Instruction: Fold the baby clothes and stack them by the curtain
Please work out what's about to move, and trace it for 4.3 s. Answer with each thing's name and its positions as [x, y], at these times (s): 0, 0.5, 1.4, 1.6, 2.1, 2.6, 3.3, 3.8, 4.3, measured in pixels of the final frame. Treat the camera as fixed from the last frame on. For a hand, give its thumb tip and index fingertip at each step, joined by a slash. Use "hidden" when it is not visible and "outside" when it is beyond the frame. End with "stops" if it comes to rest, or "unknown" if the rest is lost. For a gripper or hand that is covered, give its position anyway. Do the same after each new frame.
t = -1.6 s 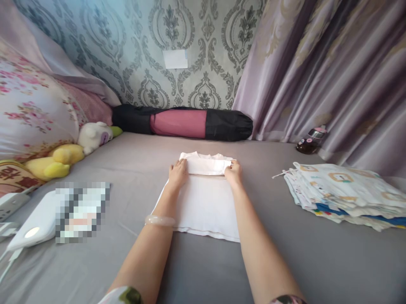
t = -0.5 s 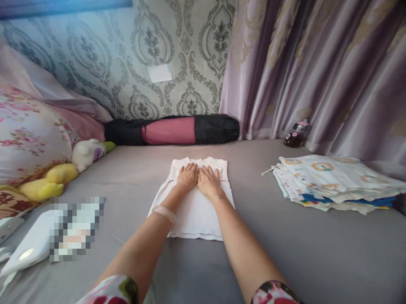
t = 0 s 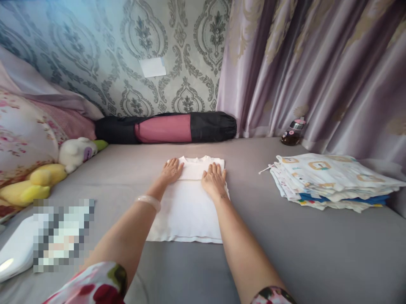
left hand: [182, 164]/[180, 160] [178, 161]/[176, 159] [162, 181]/[167, 179] [161, 181]/[166, 180] [184, 167]/[180, 162] [190, 165]/[187, 159] [182, 172]/[180, 166] [173, 168]/[170, 168] [167, 179]/[161, 182]
right hand: [206, 172]/[211, 164] [206, 172]/[211, 165] [205, 172]/[209, 165] [205, 172]/[209, 165] [205, 172]/[210, 165] [205, 172]/[210, 165] [205, 172]/[210, 165] [206, 172]/[208, 165] [228, 178]/[227, 178]

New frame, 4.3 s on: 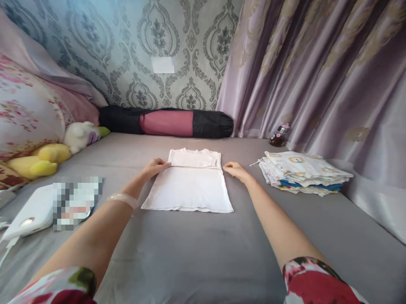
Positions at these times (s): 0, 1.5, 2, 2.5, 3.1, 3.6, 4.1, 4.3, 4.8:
white baby shirt: [192, 182] [191, 182] [191, 183] [189, 186] [188, 180] [188, 190] [191, 178] [192, 173] [195, 168]
left hand: [171, 164]/[165, 168] [166, 170]/[163, 169] [159, 191]/[154, 187] [151, 201]/[150, 194] [156, 199]/[154, 187] [146, 209]/[146, 209] [159, 170]/[155, 174] [161, 165]/[162, 167] [169, 155]/[170, 155]
right hand: [224, 167]/[223, 168] [224, 172]/[223, 173] [224, 190]/[224, 182] [225, 210]/[220, 203] [226, 193]/[221, 190] [236, 208]/[225, 207] [227, 175]/[224, 175] [224, 167]/[222, 167] [224, 163]/[223, 159]

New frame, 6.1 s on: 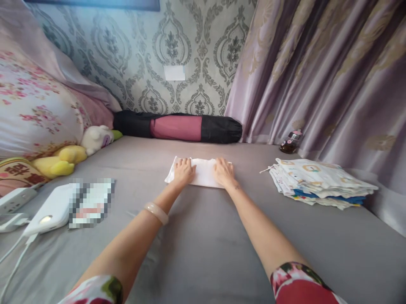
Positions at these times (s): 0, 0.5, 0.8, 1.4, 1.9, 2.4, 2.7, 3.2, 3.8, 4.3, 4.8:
left hand: [194, 166]/[190, 161] [201, 170]/[201, 166] [202, 168]/[201, 165] [201, 167]/[201, 163] [200, 169]/[198, 164] [193, 163]/[193, 161] [193, 167]/[189, 164] [185, 165]/[180, 162] [184, 164]/[180, 159] [185, 164]/[180, 161] [191, 167]/[186, 163]
right hand: [216, 166]/[216, 161] [203, 172]/[202, 164] [204, 171]/[202, 164] [203, 170]/[201, 163] [205, 170]/[204, 163] [209, 168]/[209, 161] [210, 170]/[210, 163] [219, 168]/[224, 163] [221, 167]/[228, 163] [222, 167]/[228, 163] [215, 168]/[221, 163]

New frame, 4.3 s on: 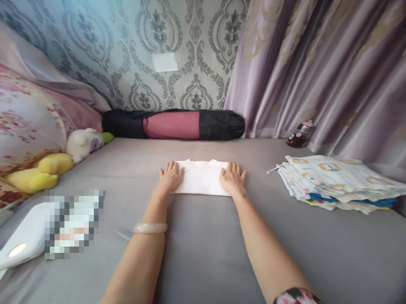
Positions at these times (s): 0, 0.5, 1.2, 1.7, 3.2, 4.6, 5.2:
left hand: [182, 168]/[178, 164] [189, 170]/[184, 165] [170, 167]/[171, 162] [166, 166]/[168, 161] [146, 157]/[140, 157] [178, 165]/[180, 160] [188, 171]/[190, 168]
right hand: [224, 169]/[231, 163] [216, 171]/[223, 164] [200, 170]/[205, 164] [194, 169]/[199, 163] [180, 171]/[185, 166] [181, 171]/[184, 164] [192, 170]/[195, 164]

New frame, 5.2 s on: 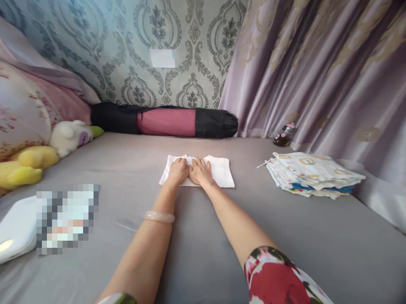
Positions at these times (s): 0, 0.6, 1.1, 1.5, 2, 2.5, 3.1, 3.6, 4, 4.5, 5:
white baby shirt: [197, 171] [197, 171] [197, 171] [203, 171] [199, 172] [200, 172] [203, 161] [205, 162] [203, 177] stops
left hand: [186, 166]/[187, 164] [194, 167]/[189, 163] [190, 165]/[186, 161] [180, 160]/[184, 160] [181, 161]/[181, 157] [179, 162]/[181, 160] [177, 145]/[179, 144] [173, 155]/[180, 154] [169, 184]/[180, 183] [191, 173]/[191, 172] [202, 177]/[199, 169]

